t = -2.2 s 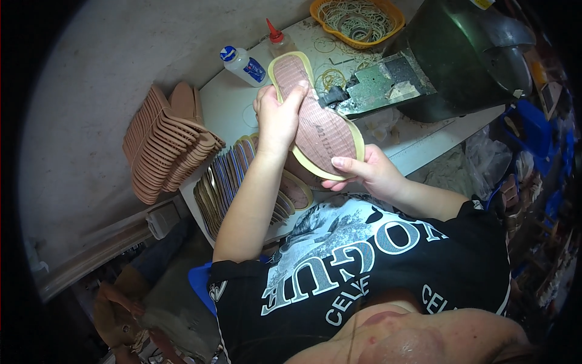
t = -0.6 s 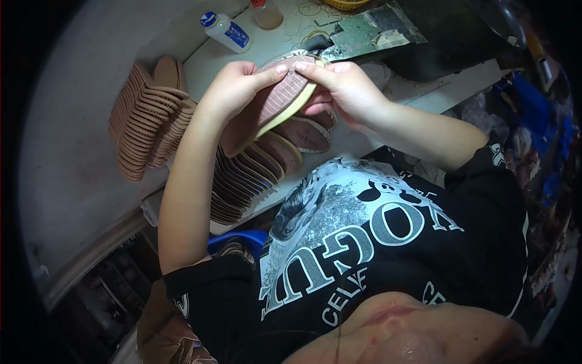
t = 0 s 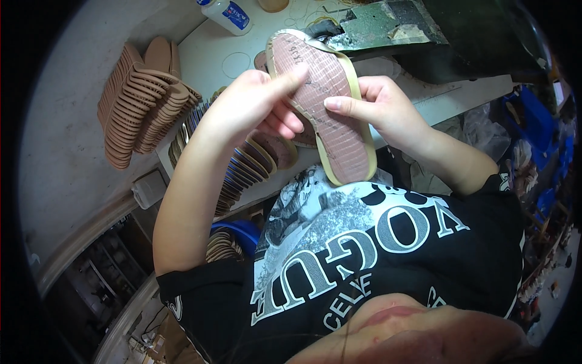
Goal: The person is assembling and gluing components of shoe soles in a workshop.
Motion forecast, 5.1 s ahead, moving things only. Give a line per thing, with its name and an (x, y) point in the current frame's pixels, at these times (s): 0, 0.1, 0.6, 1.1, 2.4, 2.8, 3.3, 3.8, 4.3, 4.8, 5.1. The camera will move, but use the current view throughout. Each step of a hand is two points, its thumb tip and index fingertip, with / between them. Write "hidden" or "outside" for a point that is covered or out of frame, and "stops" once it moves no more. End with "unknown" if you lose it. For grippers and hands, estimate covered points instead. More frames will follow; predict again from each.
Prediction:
pink insole with cream edging: (323, 105) (319, 101) (309, 86) (299, 56) (288, 104) (330, 102) (321, 77) (263, 104) (260, 107) (259, 112) (254, 110)
left hand: (307, 65)/(301, 104) (306, 80)/(294, 106) (288, 57)/(274, 83) (277, 27)/outside (318, 66)/(295, 79) (315, 45)/(301, 78) (287, 27)/(269, 65) (255, 82)/(266, 80) (275, 96)/(277, 88) (277, 104)/(277, 89) (276, 101)/(269, 88)
right hand: (329, 105)/(318, 102) (324, 95)/(316, 96) (344, 151)/(336, 157) (327, 82)/(314, 100) (335, 53)/(320, 75) (341, 56)/(329, 74) (350, 82)/(336, 87) (297, 108)/(301, 94) (305, 107)/(318, 96) (304, 117)/(311, 112) (317, 108)/(317, 101)

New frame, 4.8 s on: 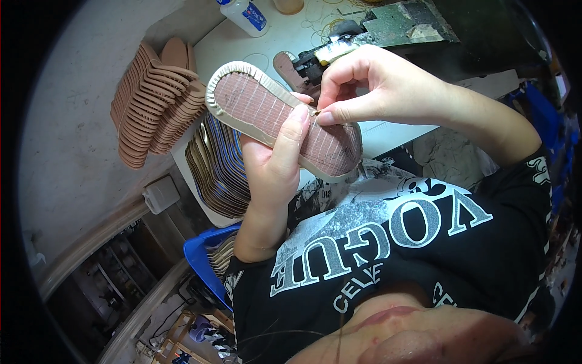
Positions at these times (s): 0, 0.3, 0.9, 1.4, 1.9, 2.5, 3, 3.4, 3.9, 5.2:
pink insole with cream edging: (282, 118) (276, 117) (277, 114) (316, 85) (311, 65) (320, 91) (327, 112) (332, 128) stops
pink insole with cream edging: (264, 118) (264, 118) (264, 118) (264, 118) (264, 118) (264, 118) (264, 118) (264, 118) (264, 118) (307, 133)
left hand: (302, 113)/(301, 97) (300, 109)/(293, 95) (293, 103)/(286, 85) (295, 46)/(287, 44) (288, 20)/(279, 34) (288, 75)/(257, 55) (321, 130)/(283, 82) (219, 92)/(223, 65) (357, 159)/(339, 114) (283, 115)/(277, 112)
right hand: (328, 126)/(334, 120) (340, 116)/(340, 109) (325, 119)/(331, 98) (366, 122)/(346, 113) (340, 82)/(325, 84) (276, 124)/(280, 59) (250, 40)/(246, 0) (279, 145)/(241, 110) (297, 144)/(275, 118) (298, 116)/(304, 100)

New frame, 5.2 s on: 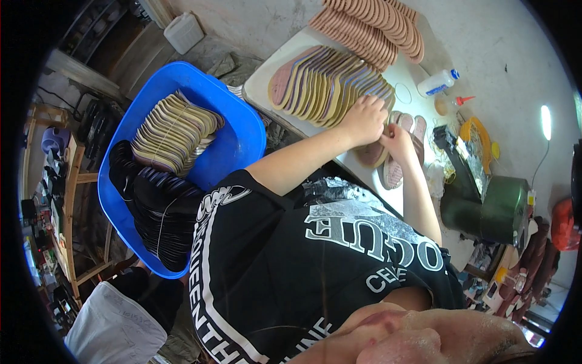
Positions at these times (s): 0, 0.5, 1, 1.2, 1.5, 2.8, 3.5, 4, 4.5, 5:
pink insole with cream edging: (374, 147) (404, 155) (425, 148) (429, 143) (448, 141) (460, 135) (448, 127) (455, 167) (458, 154) (456, 137)
left hand: (380, 124)/(378, 119) (412, 122)/(409, 119) (434, 143)/(429, 125) (432, 142)/(431, 120) (458, 122)/(452, 110) (451, 133)/(445, 118) (453, 129)/(440, 120) (460, 147)/(438, 147) (458, 133)/(441, 127) (457, 112)/(447, 94)
right hand: (378, 135)/(387, 135) (409, 181)/(415, 182) (418, 167)/(409, 173) (420, 160)/(410, 162) (435, 173)/(424, 165) (456, 153)/(446, 143) (465, 149)/(450, 143) (457, 162)/(446, 155) (434, 185)/(420, 185) (458, 155)/(448, 152)

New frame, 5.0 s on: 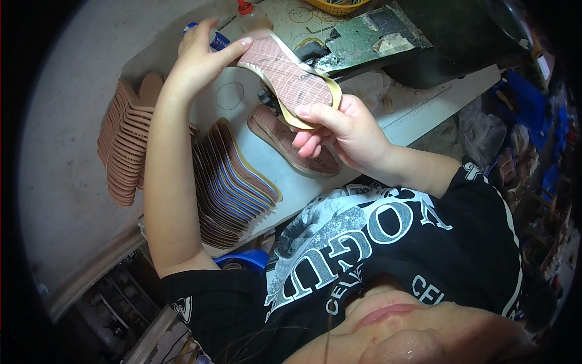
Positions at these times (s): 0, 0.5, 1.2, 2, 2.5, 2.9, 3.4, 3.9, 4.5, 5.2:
pink insole with cream edging: (285, 77) (285, 86) (267, 138) (317, 98) (271, 138) (283, 137) (284, 137) (283, 133) (283, 132) (283, 128)
left hand: (252, 43)/(231, 41) (281, 78)/(265, 64) (288, 83)/(279, 101) (272, 52)/(258, 91) (248, 135)/(258, 116) (281, 151)/(275, 134) (272, 145)/(281, 134) (283, 142)/(278, 136) (280, 135)/(271, 129) (243, 101)/(245, 100)
right hand: (304, 107)/(295, 121) (301, 85)/(286, 109) (305, 71)/(290, 90) (339, 95)/(327, 109) (285, 142)/(287, 126) (297, 146)/(305, 134) (286, 144)/(287, 129) (292, 136)/(295, 128) (295, 132)/(299, 123) (311, 147)/(297, 139)

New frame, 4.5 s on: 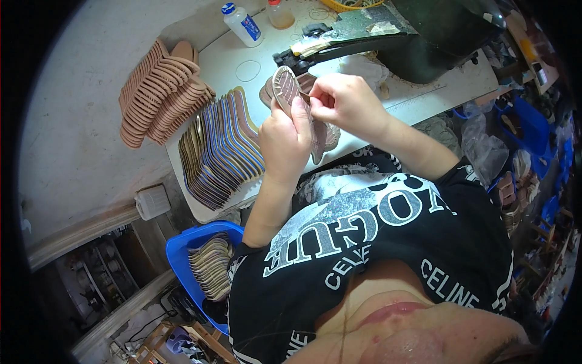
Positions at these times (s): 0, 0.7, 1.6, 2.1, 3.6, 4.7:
pink insole with cream edging: (300, 111) (301, 105) (301, 79) (273, 122) (284, 128) (284, 128)
pink insole with cream edging: (248, 120) (248, 120) (248, 120) (248, 120) (250, 142) (272, 101)
left hand: (301, 101)/(292, 99) (272, 68)/(273, 70) (261, 37)/(264, 49) (243, 105)/(268, 91) (228, 136)/(235, 130) (277, 76)/(266, 70)
right hand: (313, 104)/(318, 98) (327, 116)/(313, 112) (316, 81)/(305, 84) (305, 163)/(305, 149) (270, 151)/(275, 147) (311, 129)/(303, 134)

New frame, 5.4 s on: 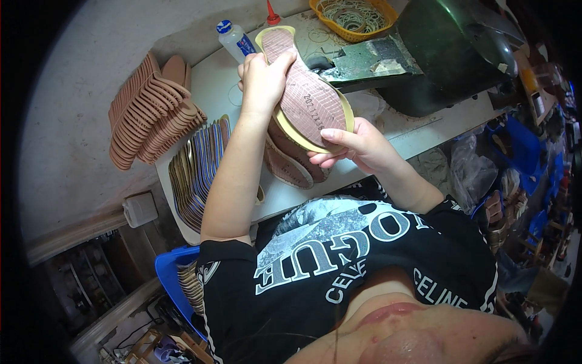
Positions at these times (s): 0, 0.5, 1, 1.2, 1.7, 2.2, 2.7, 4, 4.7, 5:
pink insole with cream edging: (303, 94) (293, 96) (281, 85) (273, 92) (267, 115) (295, 132) (308, 120) (294, 79) (268, 83) (257, 103)
left hand: (292, 52)/(278, 62) (293, 92)/(295, 66) (288, 83)/(280, 76) (285, 85)/(277, 87) (290, 90)/(276, 97) (296, 85)/(286, 111) (297, 91)/(284, 110) (290, 77)/(279, 57) (284, 82)/(279, 81) (286, 89)/(273, 93)
right hand: (327, 134)/(313, 136) (311, 106)/(294, 113) (309, 92)/(290, 105) (313, 83)/(292, 102) (313, 79)/(297, 94) (305, 114)/(298, 119) (316, 115)/(313, 119) (307, 101)/(294, 113) (315, 88)/(296, 104) (318, 82)/(299, 95)

